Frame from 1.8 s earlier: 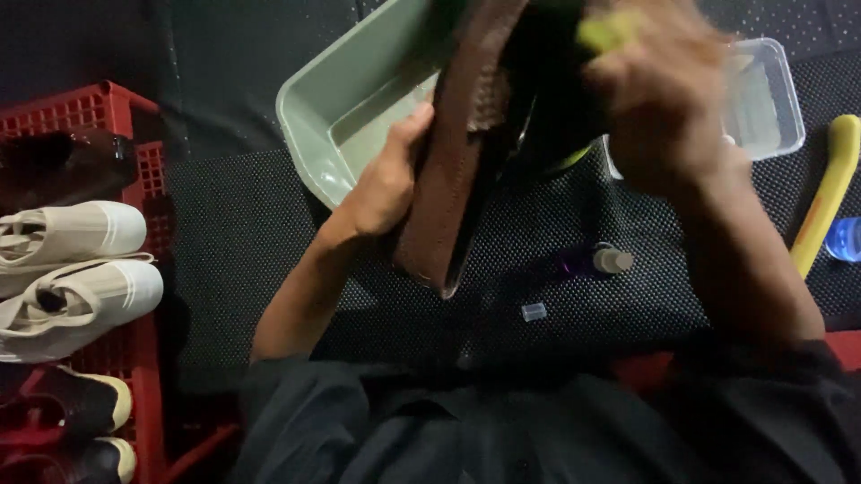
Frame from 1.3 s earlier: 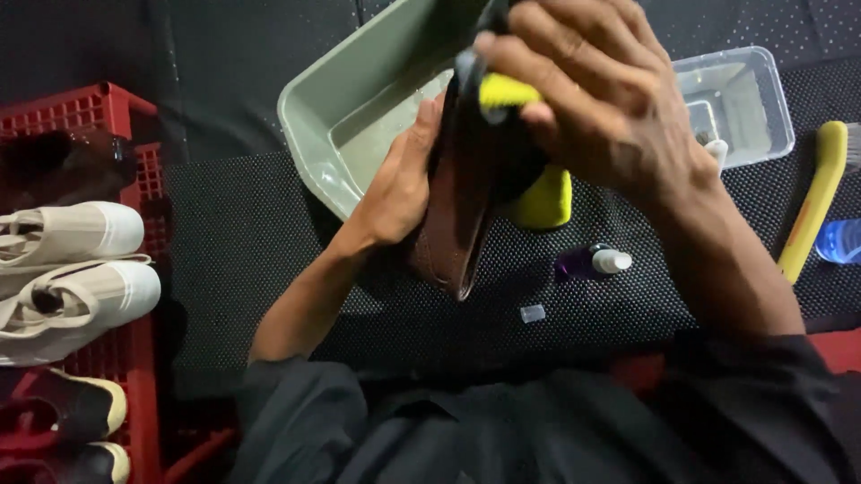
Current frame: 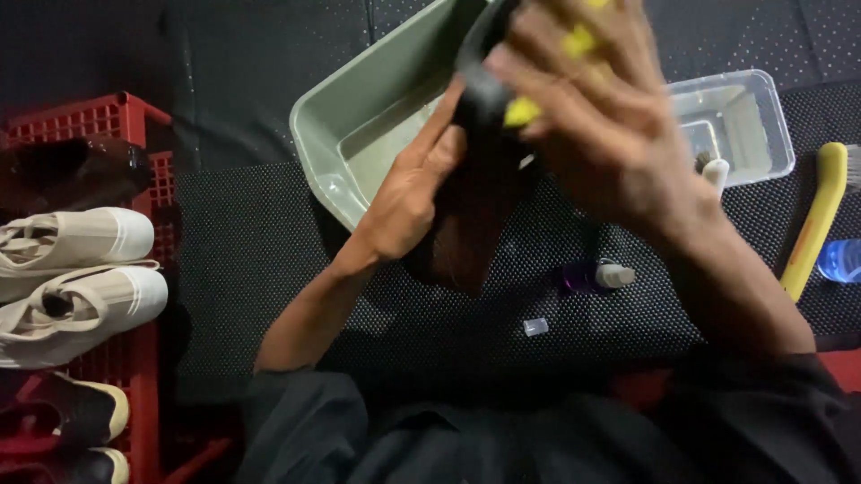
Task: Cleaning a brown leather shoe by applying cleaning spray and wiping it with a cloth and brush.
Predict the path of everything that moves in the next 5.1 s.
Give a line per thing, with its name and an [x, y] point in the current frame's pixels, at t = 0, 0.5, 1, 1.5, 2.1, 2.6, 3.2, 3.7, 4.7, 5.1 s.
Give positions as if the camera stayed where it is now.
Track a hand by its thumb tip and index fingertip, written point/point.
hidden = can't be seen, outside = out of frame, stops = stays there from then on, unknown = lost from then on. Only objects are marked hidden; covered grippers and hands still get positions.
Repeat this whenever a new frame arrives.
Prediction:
brown leather loafer: [478, 195] [441, 75] [398, 99] [418, 82] [437, 100] [467, 112] [435, 109] [461, 116] [504, 126] [465, 118]
yellow and gray cloth: [511, 94] [494, 141] [516, 163] [438, 184] [485, 188] [522, 159] [529, 210] [540, 206] [539, 152] [563, 202]
left hand: [457, 133]/[468, 78] [406, 96]/[408, 81] [351, 74]/[419, 53] [400, 116]/[478, 119] [408, 93]/[483, 102] [411, 80]/[486, 99] [386, 74]/[475, 103] [413, 89]/[461, 114] [456, 128]/[492, 94] [406, 91]/[490, 129]
right hand: [519, 127]/[498, 65] [442, 285]/[420, 227] [578, 228]/[568, 207] [466, 254]/[420, 243] [499, 277]/[453, 260] [544, 174]/[523, 150] [618, 295]/[598, 234] [587, 206]/[568, 167] [546, 181]/[533, 172] [633, 197]/[627, 135]

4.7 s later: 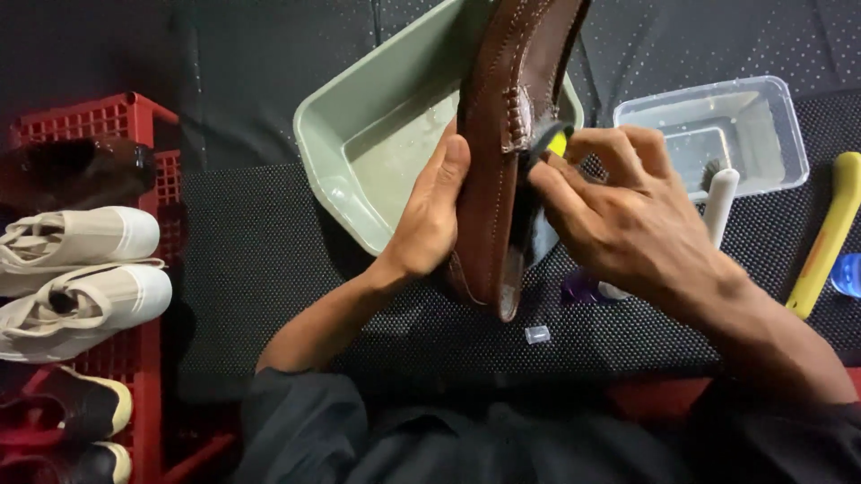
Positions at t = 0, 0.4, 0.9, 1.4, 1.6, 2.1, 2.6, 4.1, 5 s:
brown leather loafer: [509, 134] [470, 125] [443, 118] [458, 119] [465, 126] [503, 151] [520, 175] [521, 206] [409, 114]
yellow and gray cloth: [545, 161] [569, 212] [550, 222] [550, 222] [550, 222] [550, 222] [603, 162] [583, 177] [550, 226]
left hand: [459, 137]/[497, 101] [411, 98]/[495, 137] [387, 95]/[477, 127] [415, 121]/[418, 89] [433, 145]/[417, 97] [451, 124]/[487, 92] [479, 157]/[506, 119] [491, 211]/[514, 134] [393, 101]/[462, 118]
right hand: [552, 190]/[539, 181] [642, 207]/[637, 144] [606, 316]/[565, 266] [620, 329]/[571, 267] [642, 264]/[611, 224] [621, 183]/[628, 179] [653, 136]/[649, 119] [586, 213]/[593, 200] [632, 225]/[613, 193]

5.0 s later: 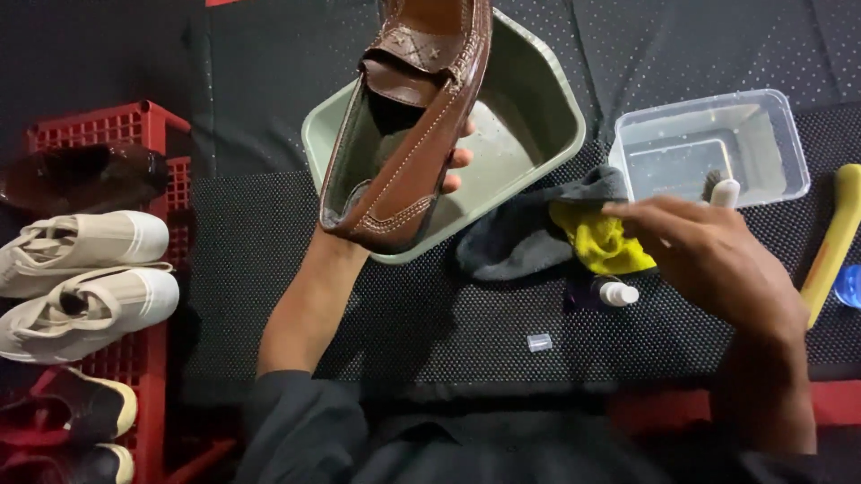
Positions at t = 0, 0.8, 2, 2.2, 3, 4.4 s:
brown leather loafer: [414, 128] [424, 130] [426, 127] [429, 130] [404, 122] [409, 111]
small purple spray bottle: [600, 293] [588, 285] [593, 129] [612, 115] [494, 243] [555, 165]
left hand: [399, 115]/[465, 132] [421, 136]/[478, 142] [362, 92]/[462, 116] [371, 93]/[461, 111] [347, 85]/[417, 80] [358, 93]/[354, 58]
right hand: [631, 238]/[612, 206] [579, 323]/[585, 242] [554, 141]/[607, 59] [580, 120]/[619, 55] [475, 265]/[451, 214] [530, 188]/[536, 124]

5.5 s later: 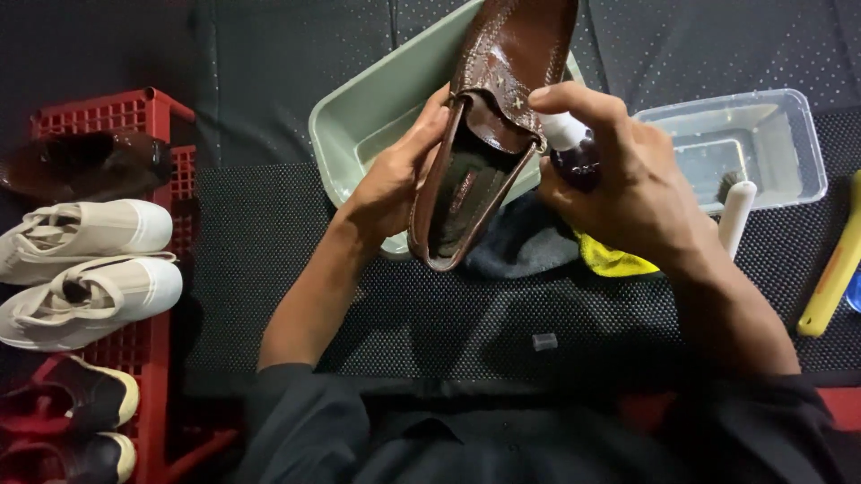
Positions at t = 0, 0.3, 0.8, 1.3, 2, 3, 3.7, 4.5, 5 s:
brown leather loafer: [491, 124] [490, 123] [496, 123] [504, 126] [486, 152] [488, 143] [460, 127] [478, 127] [482, 126]
small purple spray bottle: [573, 151] [631, 159] [597, 139] [608, 135] [596, 92] [645, 100] [621, 142] [720, 72] [700, 91]
left hand: [449, 114]/[471, 77] [448, 109]/[468, 74] [450, 114]/[465, 75] [455, 123]/[463, 78] [462, 131]/[465, 89] [461, 134]/[451, 77] [439, 141]/[462, 90] [457, 182]/[438, 87] [441, 189]/[454, 99]
right hand: [547, 169]/[550, 104] [596, 198]/[592, 116] [570, 152]/[582, 86] [581, 148]/[597, 69] [590, 99]/[583, 42] [618, 137]/[624, 41] [582, 148]/[620, 79] [673, 70]/outside [649, 101]/[723, 11]

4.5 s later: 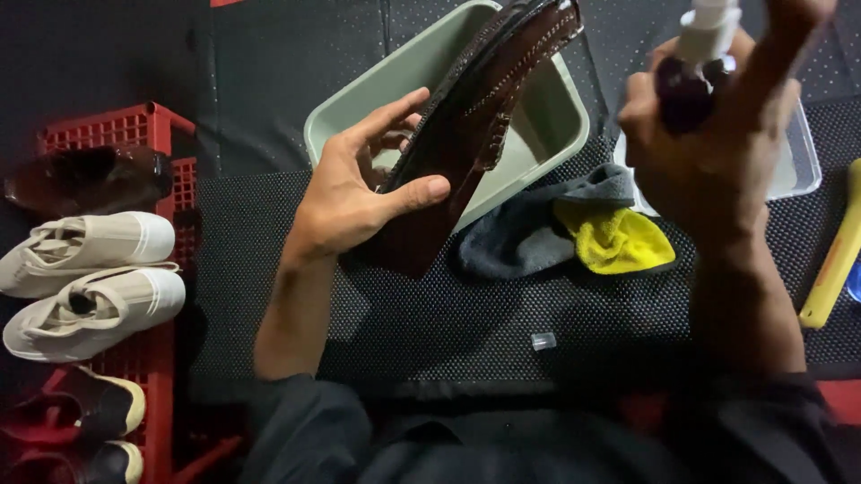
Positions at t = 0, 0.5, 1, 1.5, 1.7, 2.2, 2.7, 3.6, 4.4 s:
brown leather loafer: [464, 134] [467, 133] [445, 124] [453, 138] [441, 124] [435, 126] [426, 106] [464, 114] [490, 123]
small purple spray bottle: [696, 74] [674, 94] [694, 156] [710, 135] [715, 142] [655, 169] [619, 163] [591, 146] [568, 178]
left hand: [444, 189]/[424, 97] [429, 196]/[439, 108] [380, 194]/[419, 139] [374, 206]/[419, 145] [370, 190]/[413, 154] [363, 141]/[382, 160] [367, 148]/[436, 82] [427, 127]/[432, 70] [452, 154]/[454, 86]
right hand: [653, 72]/outside [628, 104]/[690, 17] [633, 163]/[727, 83] [668, 163]/[693, 66] [661, 146]/[736, 67] [626, 193]/[639, 105] [585, 178]/[612, 107] [563, 181]/[569, 99] [560, 206]/[535, 133]

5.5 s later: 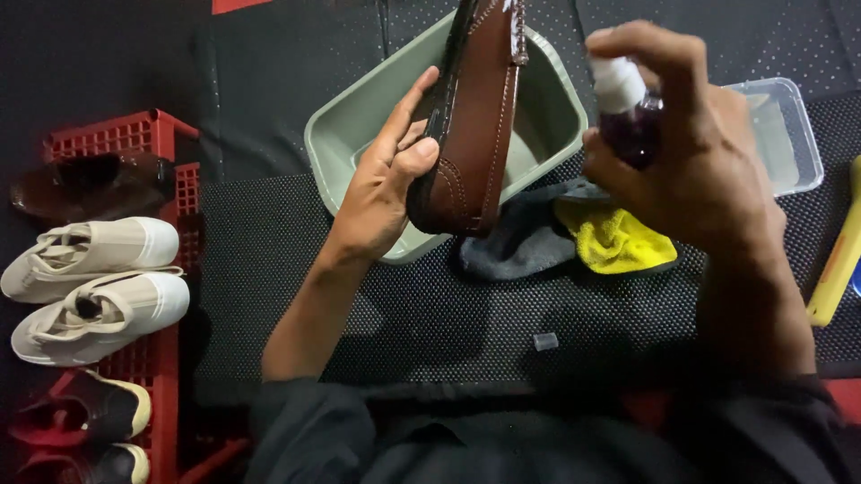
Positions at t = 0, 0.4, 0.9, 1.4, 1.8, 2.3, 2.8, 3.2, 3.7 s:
brown leather loafer: [471, 114] [425, 103] [408, 85] [434, 94] [437, 99] [434, 107] [408, 113] [431, 114] [445, 113]
small purple spray bottle: [627, 114] [550, 214] [529, 222] [568, 215] [616, 124] [565, 159] [562, 178] [742, 44] [509, 290]
left hand: [427, 140]/[430, 73] [385, 110]/[346, 40] [373, 110]/[330, 74] [385, 111]/[454, 96] [394, 127]/[481, 108] [387, 117]/[475, 103] [386, 133]/[462, 120] [404, 155]/[471, 156] [375, 148]/[436, 143]
right hand: [599, 142]/[615, 51] [546, 234]/[512, 177] [520, 208]/[495, 171] [528, 203]/[547, 161] [573, 135]/[613, 75] [537, 184]/[542, 120] [535, 181]/[548, 116] [691, 32]/outside [512, 309]/[464, 256]

